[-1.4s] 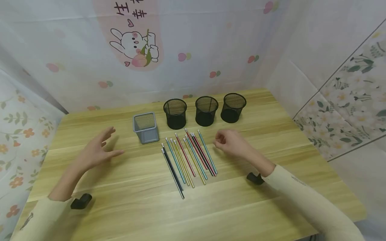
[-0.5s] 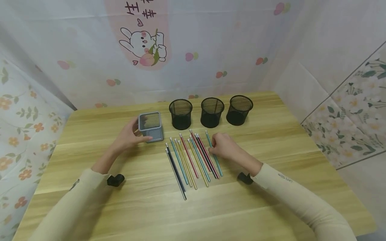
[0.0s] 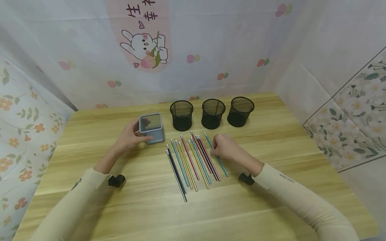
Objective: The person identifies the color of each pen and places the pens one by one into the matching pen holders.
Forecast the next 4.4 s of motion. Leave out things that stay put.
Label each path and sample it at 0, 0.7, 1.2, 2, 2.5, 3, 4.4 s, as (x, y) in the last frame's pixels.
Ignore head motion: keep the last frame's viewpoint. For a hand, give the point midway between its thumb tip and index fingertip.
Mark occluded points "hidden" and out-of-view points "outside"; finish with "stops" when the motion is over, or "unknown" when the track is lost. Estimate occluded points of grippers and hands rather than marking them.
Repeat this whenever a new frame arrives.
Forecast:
teal pencil: (217, 155) (220, 155) (225, 149) (228, 141) (230, 136) (235, 128) (246, 115)
right hand: (216, 151) (219, 151) (225, 146) (229, 138) (231, 132) (235, 125) (249, 112)

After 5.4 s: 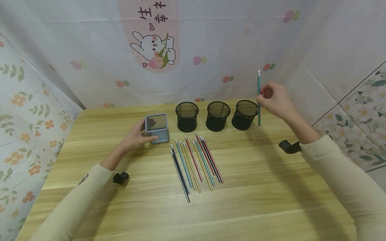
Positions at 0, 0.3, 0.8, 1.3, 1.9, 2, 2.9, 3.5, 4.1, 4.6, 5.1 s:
teal pencil: (259, 98) (261, 92) (267, 88) (258, 97) (251, 105) (243, 106) stops
right hand: (262, 95) (265, 89) (270, 87) (262, 95) (256, 102) (256, 102) (256, 103) (252, 105) (249, 107) (245, 108) (240, 113)

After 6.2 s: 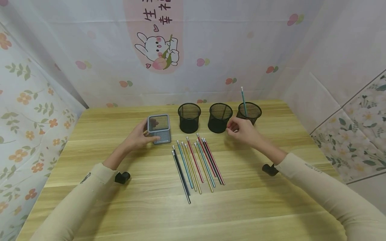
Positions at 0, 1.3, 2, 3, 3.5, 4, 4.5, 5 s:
red pencil: (214, 162) (214, 162) (219, 161) (225, 161) (228, 155) (229, 148) (230, 137) (231, 126)
right hand: (230, 129) (215, 154) (219, 157) (222, 155) (225, 152) (227, 144) (229, 134) (231, 123)

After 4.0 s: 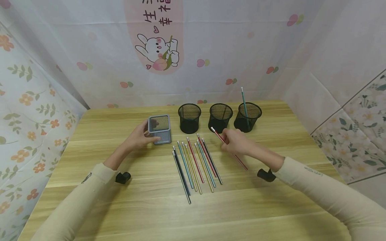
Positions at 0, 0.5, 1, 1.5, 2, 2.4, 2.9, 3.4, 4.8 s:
red pencil: (229, 148) (230, 137) (231, 126) (234, 111) (238, 98) (237, 93) (230, 101) (224, 110) (214, 110)
right hand: (227, 144) (229, 134) (231, 123) (237, 109) (242, 96) (241, 91) (232, 99) (225, 109) (227, 113)

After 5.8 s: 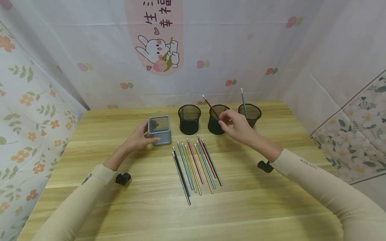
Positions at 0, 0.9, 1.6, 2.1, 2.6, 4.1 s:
black pencil: (212, 163) (212, 163) (212, 163) (212, 163) (215, 162) (222, 160)
right hand: (222, 121) (215, 132) (212, 139) (211, 149) (211, 152) (216, 150)

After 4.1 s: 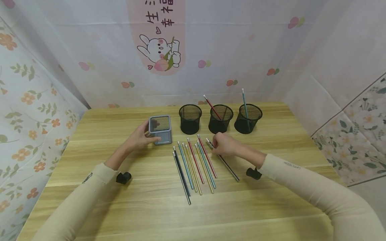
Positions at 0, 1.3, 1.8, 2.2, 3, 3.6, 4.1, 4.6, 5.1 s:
black pencil: (223, 160) (218, 140) (215, 133) (211, 127) (207, 112) (204, 105) (197, 100) (195, 94) (190, 100)
right hand: (217, 150) (214, 131) (212, 126) (210, 120) (207, 105) (204, 98) (197, 94) (195, 88) (189, 94)

